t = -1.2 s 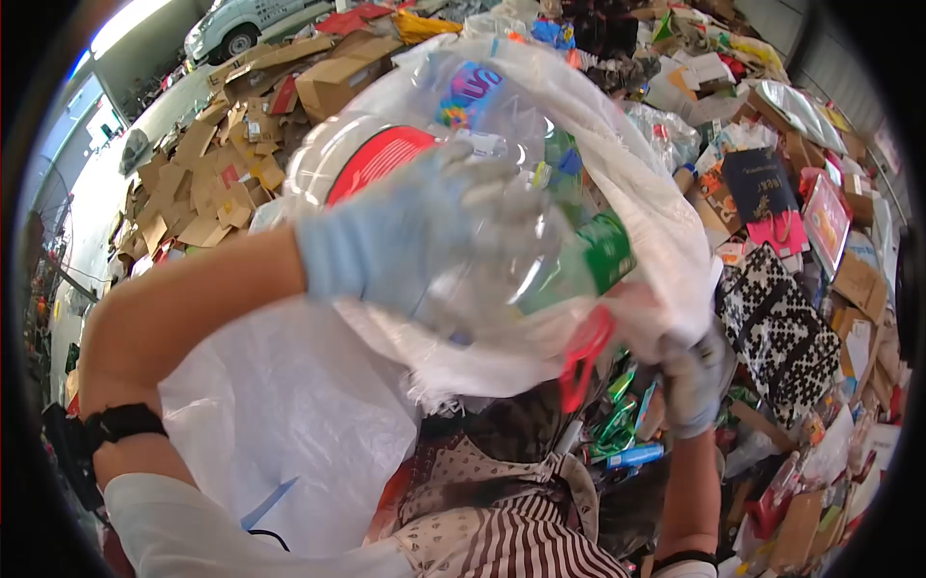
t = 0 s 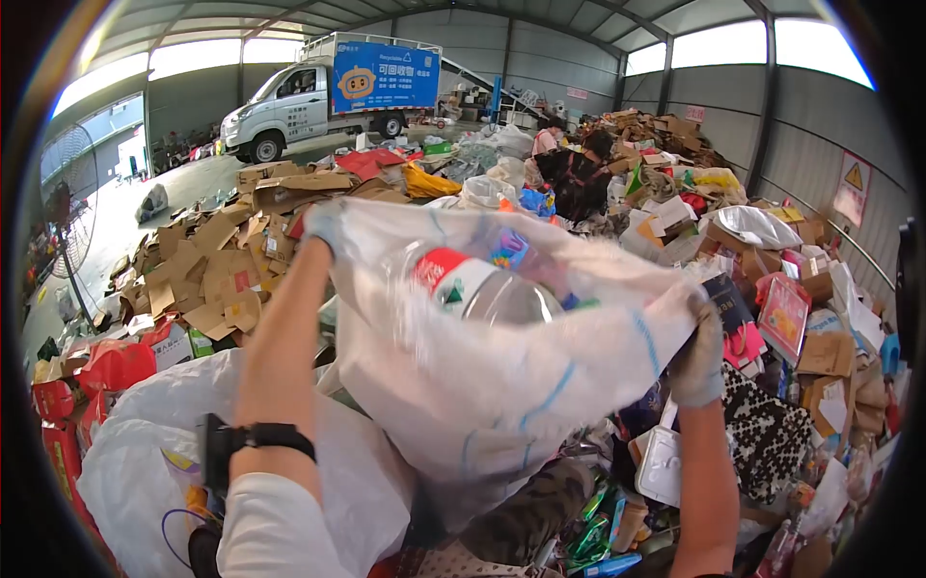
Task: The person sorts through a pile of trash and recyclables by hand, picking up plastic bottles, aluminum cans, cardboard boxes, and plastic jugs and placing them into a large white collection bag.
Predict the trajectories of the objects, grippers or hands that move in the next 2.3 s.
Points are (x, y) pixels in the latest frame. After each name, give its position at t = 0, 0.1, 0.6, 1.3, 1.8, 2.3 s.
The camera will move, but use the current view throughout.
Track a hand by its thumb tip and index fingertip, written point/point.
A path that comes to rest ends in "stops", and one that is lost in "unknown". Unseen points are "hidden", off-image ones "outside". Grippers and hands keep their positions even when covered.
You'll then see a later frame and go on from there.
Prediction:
white woven sack with blue stripes: (492, 368) (474, 334) (458, 345) (556, 398) (402, 323) (402, 323)
large clear plastic jug with red label: (466, 292) (451, 290) (379, 283) (458, 358) (533, 423) hidden
left hand: (342, 218)/(345, 216) (296, 187)/(309, 194) (289, 198)/(285, 194) (744, 308)/(742, 303) (706, 445)/(707, 438) (656, 454)/(643, 442)
right hand: (699, 298)/(680, 285) (718, 267)/(699, 254) (649, 340)/(637, 327) (616, 300)/(603, 295) (689, 508)/(683, 504) (676, 557)/(694, 555)

